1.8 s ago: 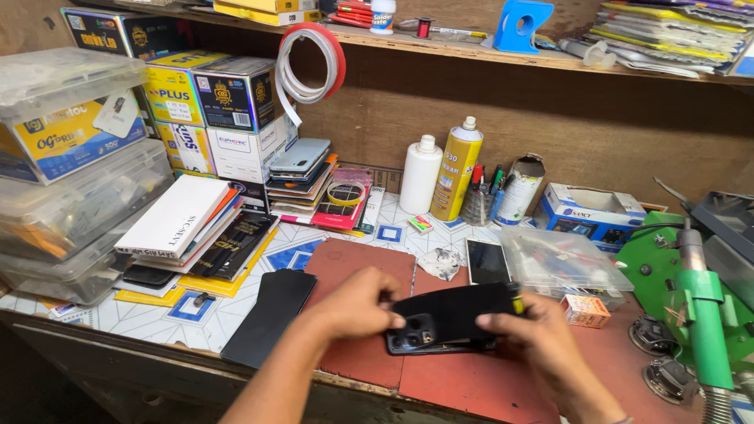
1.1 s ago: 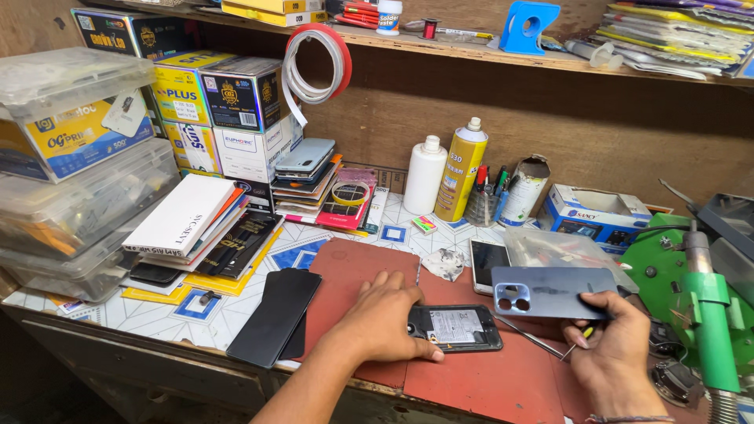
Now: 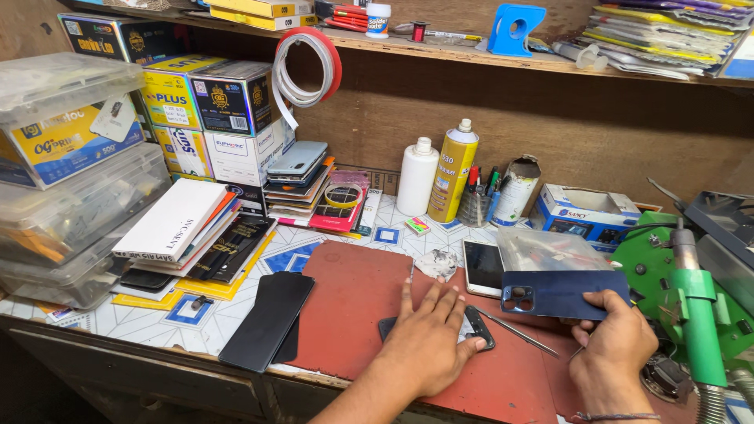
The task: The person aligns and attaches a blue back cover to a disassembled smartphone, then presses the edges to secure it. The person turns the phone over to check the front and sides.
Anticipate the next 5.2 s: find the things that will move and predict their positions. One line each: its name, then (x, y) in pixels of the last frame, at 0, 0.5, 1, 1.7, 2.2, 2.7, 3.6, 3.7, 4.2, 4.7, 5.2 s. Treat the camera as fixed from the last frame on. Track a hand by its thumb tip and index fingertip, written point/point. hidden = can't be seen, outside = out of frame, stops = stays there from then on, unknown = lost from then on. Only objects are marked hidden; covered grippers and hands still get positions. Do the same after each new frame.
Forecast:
blue phone back cover: (564, 294) (568, 294) (567, 295) (567, 297) (563, 296) (560, 297) (559, 296) (559, 296) (555, 294) (560, 297) (490, 299)
left hand: (481, 341)/(458, 295) (502, 380)/(489, 340) (495, 373)/(485, 337) (444, 309)/(417, 318) (411, 364)/(377, 332) (385, 371)/(376, 328) (388, 357)/(394, 342) (393, 353)/(401, 333) (455, 401)/(466, 358) (491, 380)/(481, 322) (468, 339)/(443, 265)
right hand: (594, 293)/(605, 299) (597, 292)/(611, 305) (594, 294)/(608, 302) (594, 296)/(607, 305) (590, 296)/(603, 302) (588, 296)/(598, 301) (587, 294)/(598, 301) (587, 295)/(598, 301) (584, 294)/(591, 299) (587, 296)/(597, 300) (512, 298)/(523, 302)

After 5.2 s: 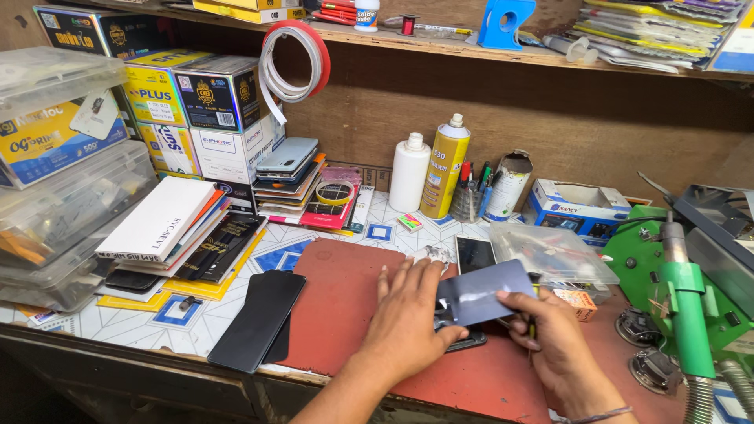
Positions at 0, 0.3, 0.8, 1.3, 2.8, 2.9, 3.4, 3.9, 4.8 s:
blue phone back cover: (483, 294) (454, 275) (412, 283) (412, 284) (413, 285) (412, 285) (412, 285) (410, 284) (398, 276)
yellow and black screwdriver: (531, 327) (528, 299) (500, 299) (502, 300) (495, 301) (495, 301) (493, 301) (493, 301) (540, 282)
left hand: (462, 335)/(437, 261) (439, 318)/(420, 262) (415, 310)/(397, 265) (416, 311)/(401, 274) (417, 310)/(403, 277) (417, 310)/(403, 277) (417, 310)/(403, 277) (417, 310)/(400, 278) (403, 300)/(375, 277)
right hand: (505, 293)/(516, 297) (532, 275)/(522, 258) (497, 284)/(505, 254) (500, 283)/(511, 253) (481, 301)/(485, 268) (481, 301)/(486, 267) (485, 303)/(482, 261) (486, 301)/(485, 257) (525, 279)/(528, 259)

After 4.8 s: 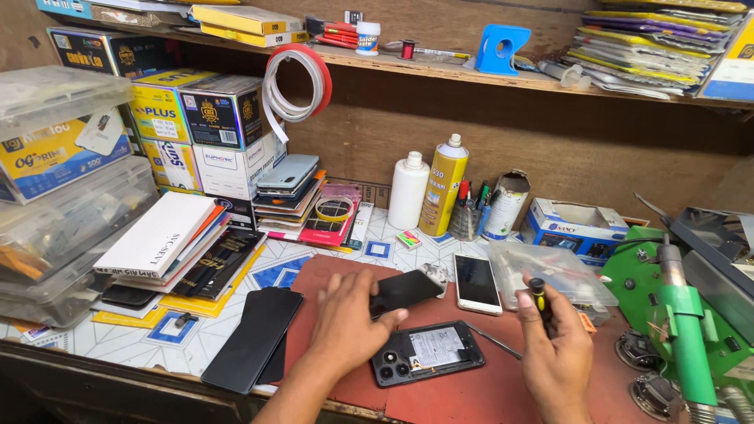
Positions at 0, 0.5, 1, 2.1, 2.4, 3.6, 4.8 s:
blue phone back cover: (396, 293) (380, 297) stops
yellow and black screwdriver: (540, 302) (504, 309) (498, 312) (433, 332) (506, 317) (431, 336) (465, 357)
left hand: (402, 318)/(373, 295) (429, 390)/(409, 331) (404, 391)/(384, 337) (410, 397)/(394, 344) (414, 397)/(395, 345) (396, 397)/(381, 341) (396, 406)/(394, 334)
right hand: (524, 299)/(527, 278) (513, 302)/(512, 297) (506, 305)/(504, 300) (430, 334)/(435, 325) (509, 305)/(512, 301) (421, 336)/(427, 327) (464, 334)/(463, 329)

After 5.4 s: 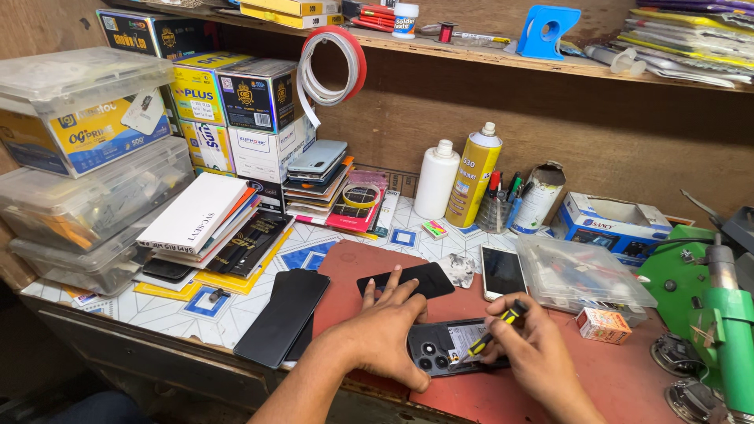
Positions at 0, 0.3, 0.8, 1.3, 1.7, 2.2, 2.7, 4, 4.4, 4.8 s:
yellow and black screwdriver: (487, 338) (513, 336) (555, 332) (537, 305) (539, 310) (537, 309) (527, 308) (522, 306) (526, 307) (539, 316)
right hand: (493, 320)/(492, 313) (522, 311)/(522, 305) (560, 305)/(566, 300) (532, 295)/(539, 295) (541, 295)/(547, 297) (535, 296)/(540, 296) (524, 298)/(528, 299) (518, 295)/(523, 296) (521, 296)/(528, 296) (537, 295)/(547, 302)

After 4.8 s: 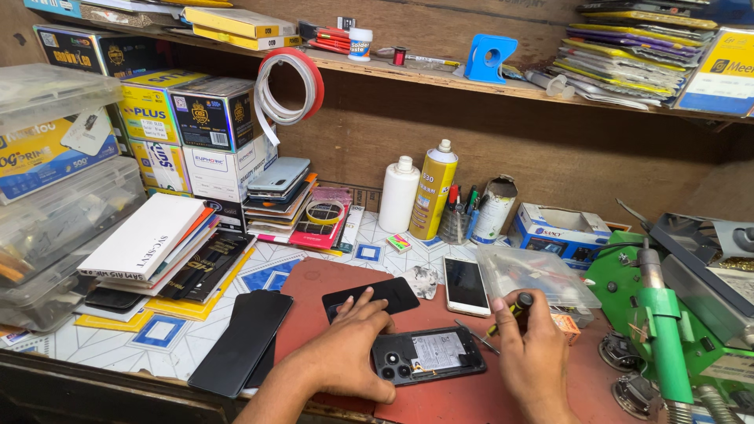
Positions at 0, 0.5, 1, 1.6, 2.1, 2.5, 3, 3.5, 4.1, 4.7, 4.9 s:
yellow and black screwdriver: (501, 323) (493, 341) (466, 342) (448, 345) (453, 344) (440, 349) (448, 346) (452, 347) (451, 349) (439, 353) (444, 352)
left hand: (384, 396)/(387, 335) (384, 393)/(384, 334) (376, 370)/(387, 338) (372, 356)/(387, 343) stops
right hand: (498, 302)/(508, 309) (498, 306)/(499, 312) (465, 315)/(469, 320) (450, 321)/(454, 323) (458, 320)/(461, 319) (443, 324)/(447, 323) (450, 321)/(455, 318) (456, 322)/(461, 323) (454, 326)/(460, 331) (442, 331)/(452, 333) (446, 331)/(453, 335)

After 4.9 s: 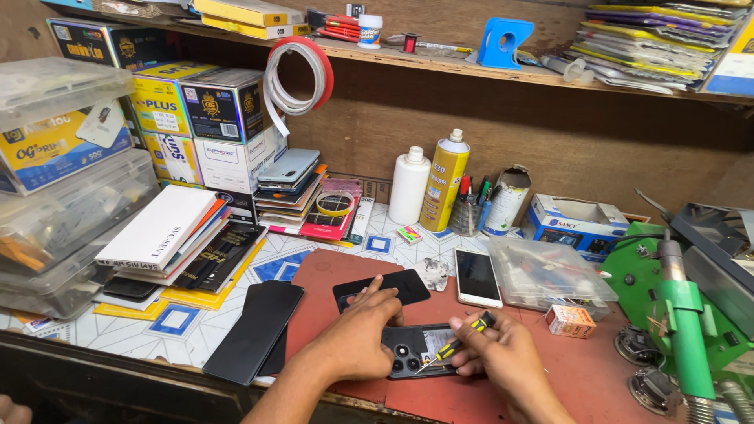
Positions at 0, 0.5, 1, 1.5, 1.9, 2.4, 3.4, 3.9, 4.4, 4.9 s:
yellow and black screwdriver: (455, 344) (466, 342) (449, 333) (476, 307) (424, 329) (433, 323) (530, 328) (481, 337) (450, 341) (487, 339)
left hand: (379, 351)/(392, 329) (380, 352)/(394, 328) (389, 348)/(404, 339) (388, 296)/(379, 303) (376, 311)/(384, 312) (372, 322)/(384, 328) (390, 332)/(379, 332) stops
right hand: (456, 323)/(463, 327) (468, 315)/(472, 323) (464, 313)/(463, 317) (495, 298)/(491, 298) (437, 325)/(440, 313) (444, 322)/(448, 317) (532, 307)/(537, 290) (483, 317)/(488, 297) (448, 319)/(460, 301) (488, 314)/(494, 300)

